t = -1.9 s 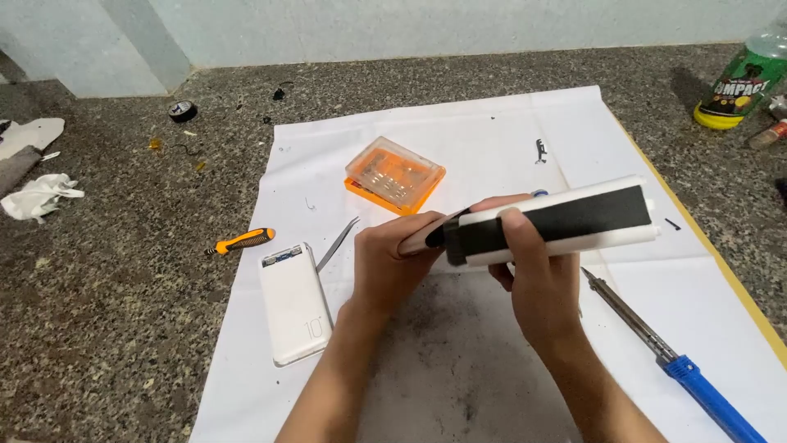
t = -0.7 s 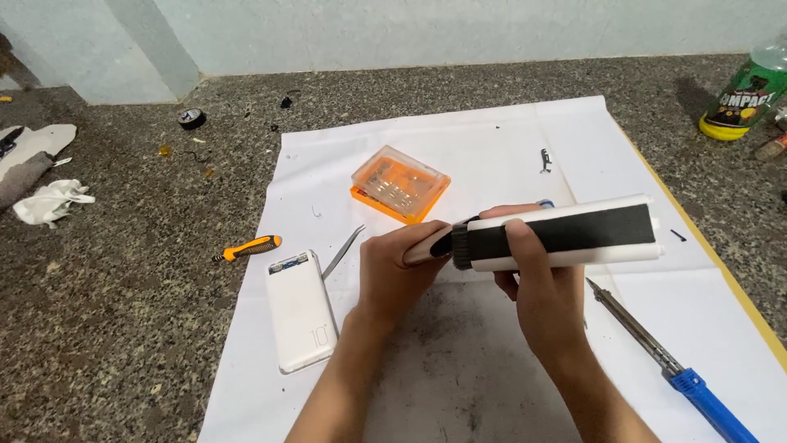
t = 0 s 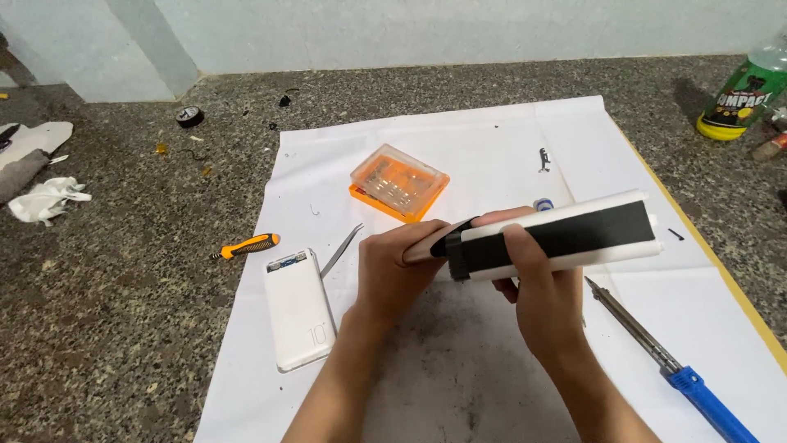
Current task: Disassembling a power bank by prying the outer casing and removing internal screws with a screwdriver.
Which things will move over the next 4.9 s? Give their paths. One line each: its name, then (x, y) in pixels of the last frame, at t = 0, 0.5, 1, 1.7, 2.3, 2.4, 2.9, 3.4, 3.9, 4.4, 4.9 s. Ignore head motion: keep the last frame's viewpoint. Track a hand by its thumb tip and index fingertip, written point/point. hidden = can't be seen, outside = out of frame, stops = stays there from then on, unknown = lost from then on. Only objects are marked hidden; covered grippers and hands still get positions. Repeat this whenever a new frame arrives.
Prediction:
white and black handheld tool with ribbed collar: (553, 237) (559, 230) (565, 233) (538, 255) (550, 248) (532, 265) (533, 264) (540, 253) (535, 262) (541, 257) (548, 241)
left hand: (447, 239)/(446, 227) (449, 238)/(446, 226) (447, 237)/(451, 235) (434, 240)/(444, 244) (441, 231)/(447, 245) (440, 228)/(452, 236) (436, 227)/(449, 236) (439, 233)/(447, 237) (444, 231)/(454, 234) stops
right hand: (509, 221)/(475, 227) (517, 214)/(483, 221) (524, 214)/(497, 215) (491, 240)/(474, 229) (508, 230)/(485, 217) (482, 247)/(464, 238) (480, 244)/(465, 232) (493, 238)/(476, 224) (481, 243)/(464, 236) (491, 236)/(471, 227) (502, 229)/(477, 223)

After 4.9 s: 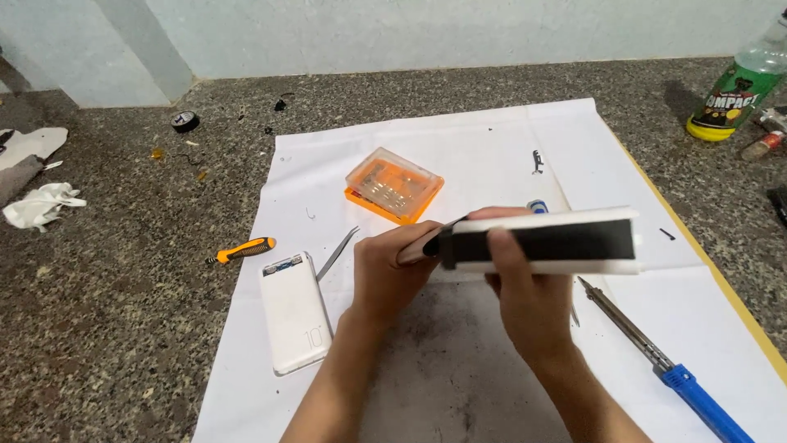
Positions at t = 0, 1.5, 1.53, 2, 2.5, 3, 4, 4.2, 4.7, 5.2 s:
white and black handheld tool with ribbed collar: (540, 242) (538, 241) (546, 238) (536, 232) (535, 236) (535, 237) (538, 235) (553, 229) stops
right hand: (495, 231)/(470, 225) (493, 231)/(469, 219) (501, 226)/(475, 216) (494, 224)/(465, 213) (489, 223)/(463, 217) (489, 226)/(461, 221) (497, 225)/(469, 214) (514, 215)/(485, 206) stops

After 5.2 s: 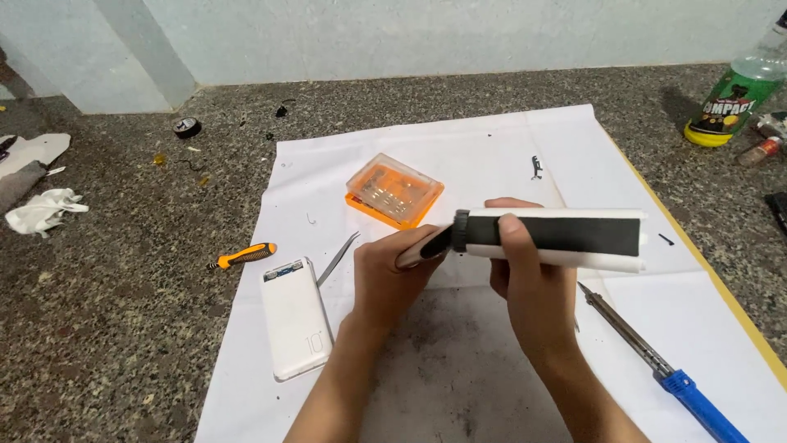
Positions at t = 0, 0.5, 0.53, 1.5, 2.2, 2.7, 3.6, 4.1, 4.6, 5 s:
white and black handheld tool with ribbed collar: (550, 234) (551, 231) (549, 233) (549, 230) (536, 239) (544, 233) (542, 235) (540, 235) (535, 241) (548, 232)
left hand: (443, 241)/(441, 236) (440, 236)/(440, 244) (438, 235)/(438, 246) (442, 234)/(441, 241) (433, 234)/(431, 252) (437, 240)/(440, 243) (434, 235)/(438, 251) (435, 237)/(440, 246) stops
right hand: (510, 220)/(484, 212) (515, 216)/(483, 208) (511, 219)/(479, 210) (513, 215)/(486, 206) (495, 227)/(464, 218) (507, 217)/(478, 210) (502, 220)/(473, 212) (497, 221)/(468, 209) (491, 229)/(460, 223) (511, 219)/(478, 211)

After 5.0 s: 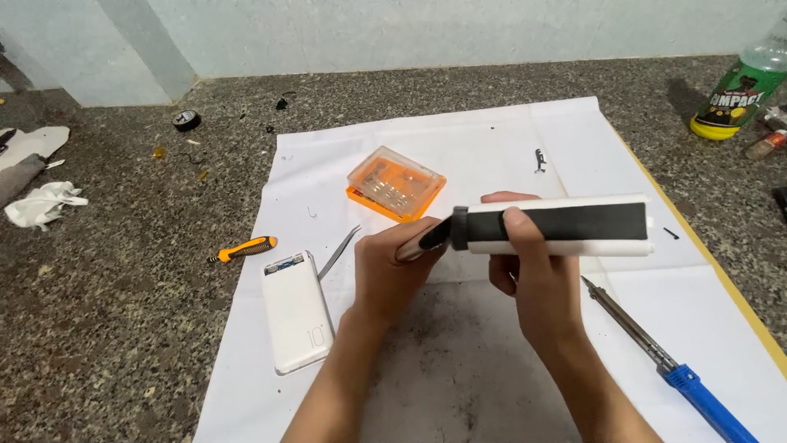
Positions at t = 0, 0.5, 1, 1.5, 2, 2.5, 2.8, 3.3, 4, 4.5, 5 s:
right hand: (514, 212)/(481, 204) (501, 223)/(467, 213) (515, 210)/(483, 203) (508, 218)/(472, 209) (516, 208)/(484, 203) stops

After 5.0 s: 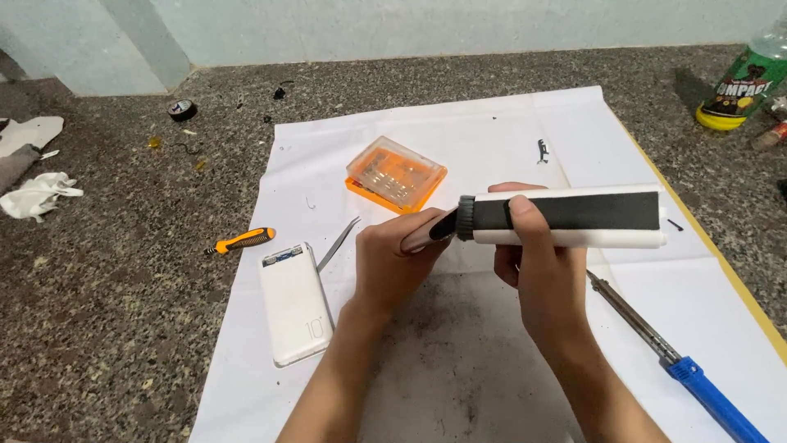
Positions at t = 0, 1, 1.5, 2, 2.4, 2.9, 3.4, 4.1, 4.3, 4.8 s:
white and black handheld tool with ribbed collar: (561, 215) (561, 215) (560, 216) (562, 216) (562, 217) (562, 218) (548, 226) (553, 221) stops
right hand: (520, 200)/(486, 196) (518, 202)/(486, 197) (518, 200)/(486, 195) (519, 199)/(486, 195) (518, 201)/(487, 196) (516, 205)/(483, 199) (505, 214)/(470, 211) (511, 205)/(474, 199) stops

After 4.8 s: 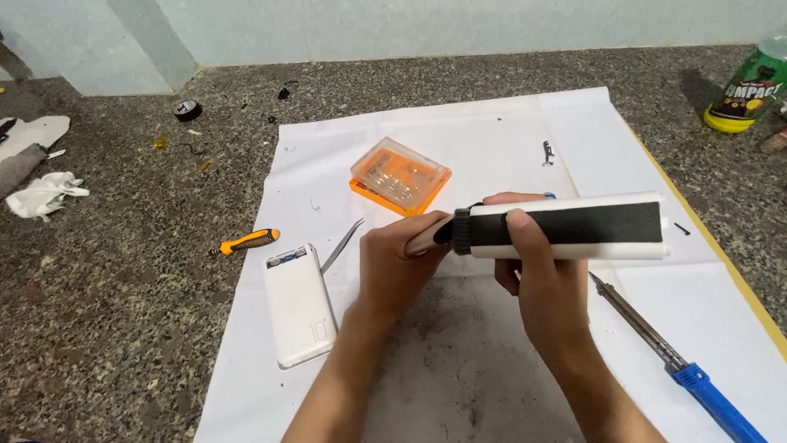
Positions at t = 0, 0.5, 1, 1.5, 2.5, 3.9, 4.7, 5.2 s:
white and black handheld tool with ribbed collar: (561, 226) (561, 226) (555, 234) (555, 231) (556, 230) (547, 235) (552, 232) (537, 243)
left hand: (451, 231)/(449, 221) (449, 230)/(447, 221) (441, 230)/(446, 223) (447, 232)/(447, 221) (445, 226)/(444, 236) (438, 223)/(437, 234) (439, 225)/(444, 223) (435, 220)/(435, 234)
right hand: (517, 211)/(482, 205) (516, 208)/(480, 207) (501, 219)/(473, 207) (507, 219)/(480, 206) (511, 217)/(491, 196) (501, 221)/(474, 202) (507, 220)/(477, 204) (484, 234)/(457, 211)

